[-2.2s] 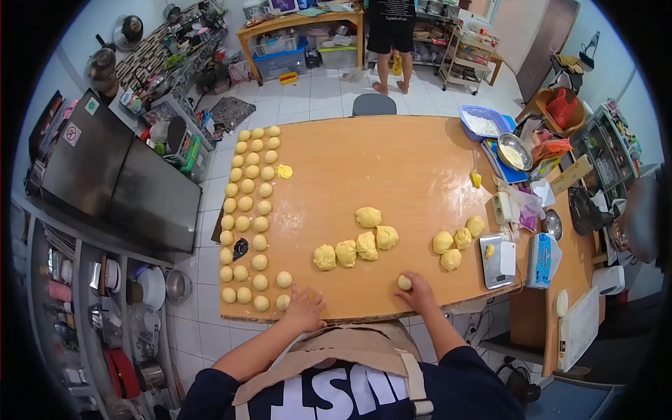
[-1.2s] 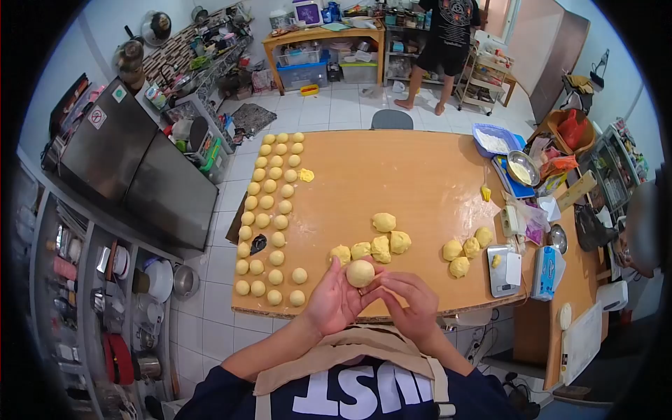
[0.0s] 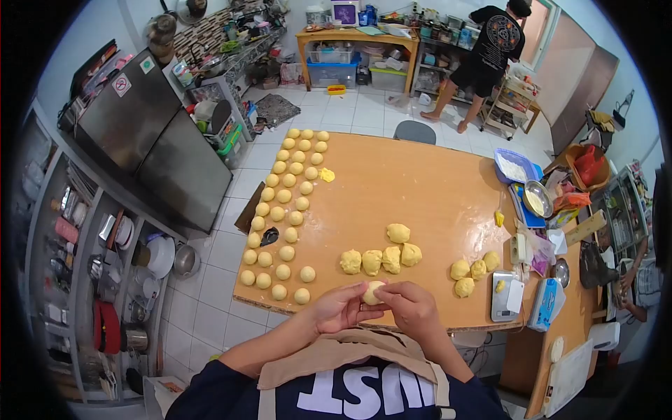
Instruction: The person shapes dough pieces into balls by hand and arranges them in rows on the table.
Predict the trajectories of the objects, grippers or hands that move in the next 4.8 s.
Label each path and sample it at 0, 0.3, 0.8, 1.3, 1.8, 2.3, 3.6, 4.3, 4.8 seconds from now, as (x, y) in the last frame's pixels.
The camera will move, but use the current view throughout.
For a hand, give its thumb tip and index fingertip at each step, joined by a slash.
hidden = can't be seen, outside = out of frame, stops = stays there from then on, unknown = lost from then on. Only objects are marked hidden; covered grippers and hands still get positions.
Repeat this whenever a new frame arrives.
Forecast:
smooth yellow dough ball: (374, 293) (365, 288) (325, 261) (313, 251) stops
yellow dough piece: (351, 261) (351, 261) (351, 261) (351, 261) (346, 258) (424, 307) (415, 304) (426, 287) hidden
left hand: (365, 283)/(383, 280) (362, 285)/(367, 278) (329, 268)/(323, 250) (320, 267)/(311, 244) (303, 305)/(288, 281) (339, 310)/(344, 291) stops
right hand: (388, 300)/(381, 291) (377, 292)/(375, 285) (398, 286)/(400, 275) (368, 288)/(367, 273) (348, 263)/(343, 253) (429, 317)/(439, 298) (395, 319)/(399, 308) (411, 282)/(421, 274) (407, 283)/(415, 276)

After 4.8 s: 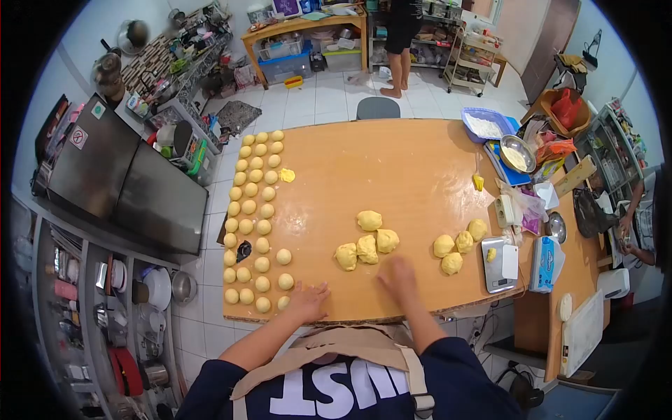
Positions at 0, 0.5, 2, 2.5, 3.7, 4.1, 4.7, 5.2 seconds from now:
right hand: (387, 272)/(394, 263) (379, 293)/(384, 286) (390, 302)/(394, 296) (401, 291)/(406, 289) (388, 293)/(392, 288) (389, 299)/(395, 291) (390, 289)/(401, 274) (394, 294)/(396, 289)

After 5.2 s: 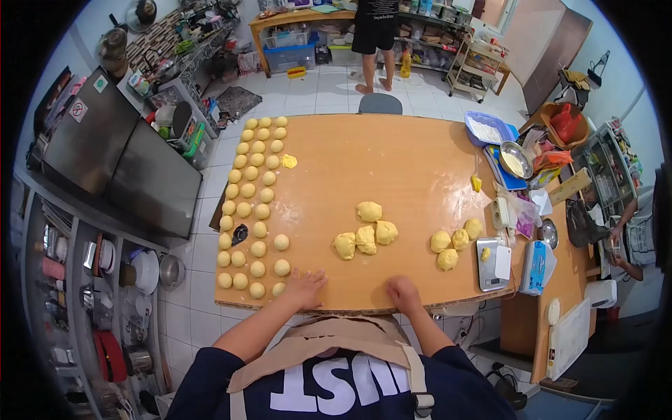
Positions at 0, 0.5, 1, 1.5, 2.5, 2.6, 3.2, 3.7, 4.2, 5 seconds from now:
yellow dough piece: (402, 280) (403, 283) (404, 287) (404, 280) hidden hidden (402, 285) (399, 293) (326, 280) (300, 297)
right hand: (391, 285)/(393, 280) (385, 298)/(389, 289) (398, 294)/(404, 280) (397, 282)/(402, 274) (394, 273)/(399, 264) (381, 275)/(386, 263) (393, 297)/(400, 277) (393, 305)/(405, 283) (336, 299)/(334, 284) (323, 309)/(312, 307)

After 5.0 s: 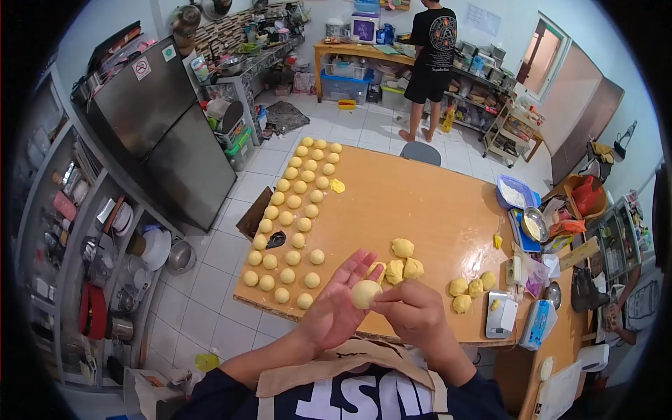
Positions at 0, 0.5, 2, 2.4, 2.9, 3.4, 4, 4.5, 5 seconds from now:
yellow dough piece: (365, 294) (376, 292) (381, 278) (371, 278) (372, 267) (339, 253) (324, 236) stops
left hand: (345, 277)/(370, 259) (364, 272)/(393, 264) (380, 279)/(390, 262) (371, 280)/(376, 263) (372, 267)/(376, 250) (346, 257)/(340, 235) (332, 243)/(324, 221) (350, 212)/(338, 190) (422, 257)/(419, 245)
right hand: (381, 308)/(376, 303) (396, 300)/(394, 287) (397, 284)/(401, 276) (386, 284)/(387, 278) (388, 269)/(388, 263) (409, 283)/(417, 266) (420, 287)/(427, 273) (425, 280)/(434, 270) (426, 277)/(438, 270)

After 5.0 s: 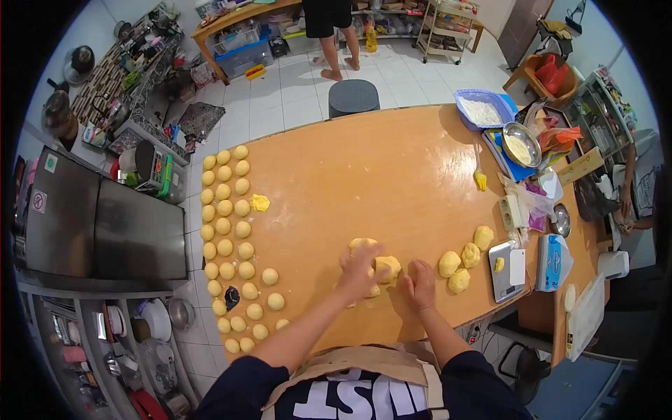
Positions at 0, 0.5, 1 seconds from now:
left hand: (389, 270)/(380, 249) (393, 350)/(391, 313) (335, 341)/(318, 316)
right hand: (405, 276)/(416, 260) (404, 240)/(404, 218) (396, 275)/(391, 259)

